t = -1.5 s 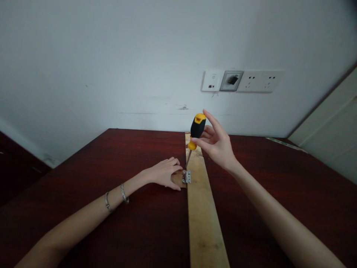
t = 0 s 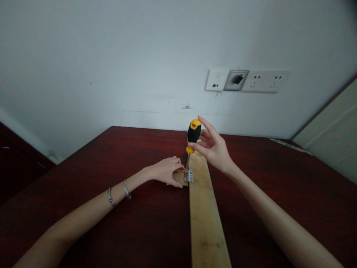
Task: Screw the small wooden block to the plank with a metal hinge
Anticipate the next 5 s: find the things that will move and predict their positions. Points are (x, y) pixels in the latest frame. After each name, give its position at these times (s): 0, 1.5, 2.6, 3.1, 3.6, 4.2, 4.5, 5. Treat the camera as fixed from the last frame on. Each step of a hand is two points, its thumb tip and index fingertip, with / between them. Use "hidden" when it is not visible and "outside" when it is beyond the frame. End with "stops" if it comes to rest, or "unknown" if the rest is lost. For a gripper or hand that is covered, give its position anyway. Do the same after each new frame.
right hand: (190, 145)/(197, 117) (187, 148)/(193, 121) (186, 145)/(198, 122) (190, 142)/(204, 121) (191, 141)/(204, 120) (191, 142)/(204, 120) (190, 144)/(203, 121) (192, 144)/(201, 121)

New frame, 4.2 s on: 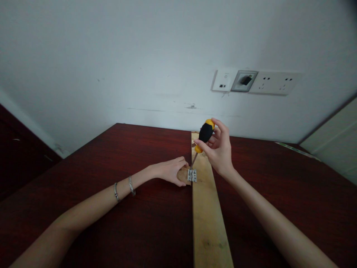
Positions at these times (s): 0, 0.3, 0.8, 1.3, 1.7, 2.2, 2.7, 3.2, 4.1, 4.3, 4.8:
yellow and black screwdriver: (202, 140) (202, 140) (201, 141) (200, 140) (201, 140) (199, 143) (199, 144) (197, 146) (200, 145) stops
right hand: (196, 142)/(210, 121) (195, 144)/(210, 121) (198, 144)/(208, 122) (198, 144)/(202, 123) (205, 139)/(202, 121) (199, 143)/(199, 125) (200, 143)/(200, 126) (202, 148)/(199, 127) (198, 148)/(200, 128) (200, 148)/(199, 127) (200, 149)/(201, 131)

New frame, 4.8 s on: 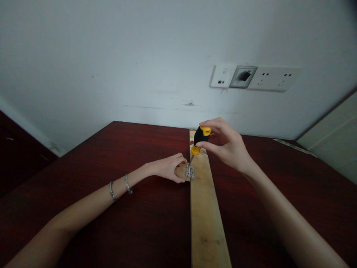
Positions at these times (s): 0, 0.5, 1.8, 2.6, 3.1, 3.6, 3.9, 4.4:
right hand: (198, 146)/(198, 127) (201, 143)/(206, 123) (201, 143)/(205, 122) (201, 142)/(204, 118) (200, 141)/(202, 118) (200, 140)/(201, 117) (196, 145)/(199, 122) (200, 146)/(196, 127)

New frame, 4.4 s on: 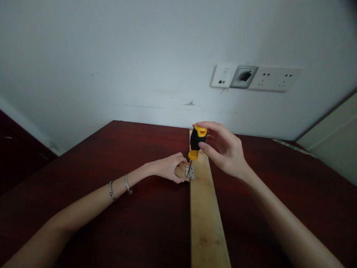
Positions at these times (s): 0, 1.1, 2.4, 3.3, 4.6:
right hand: (200, 146)/(197, 127) (196, 146)/(195, 127) (199, 145)/(201, 129) (203, 147)/(199, 133) (198, 153)/(192, 135)

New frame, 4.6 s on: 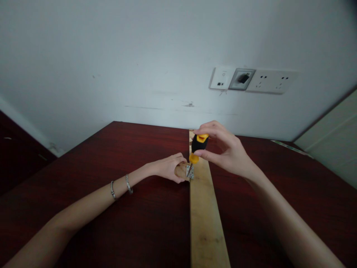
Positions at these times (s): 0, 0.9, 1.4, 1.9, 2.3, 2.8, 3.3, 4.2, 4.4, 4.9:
left hand: (182, 182)/(189, 165) (182, 182)/(189, 164) (182, 182)/(189, 164) (182, 182)/(189, 165) (182, 181)/(188, 165) (182, 181)/(187, 165) (182, 181)/(188, 164) (182, 182)/(186, 175) stops
right hand: (197, 153)/(192, 135) (200, 149)/(195, 131) (197, 154)/(197, 134) (197, 153)/(197, 134) (196, 154)/(196, 135) (197, 154)/(196, 137) (204, 150)/(195, 137) (202, 149)/(194, 131) (200, 150)/(196, 130) (199, 149)/(198, 130)

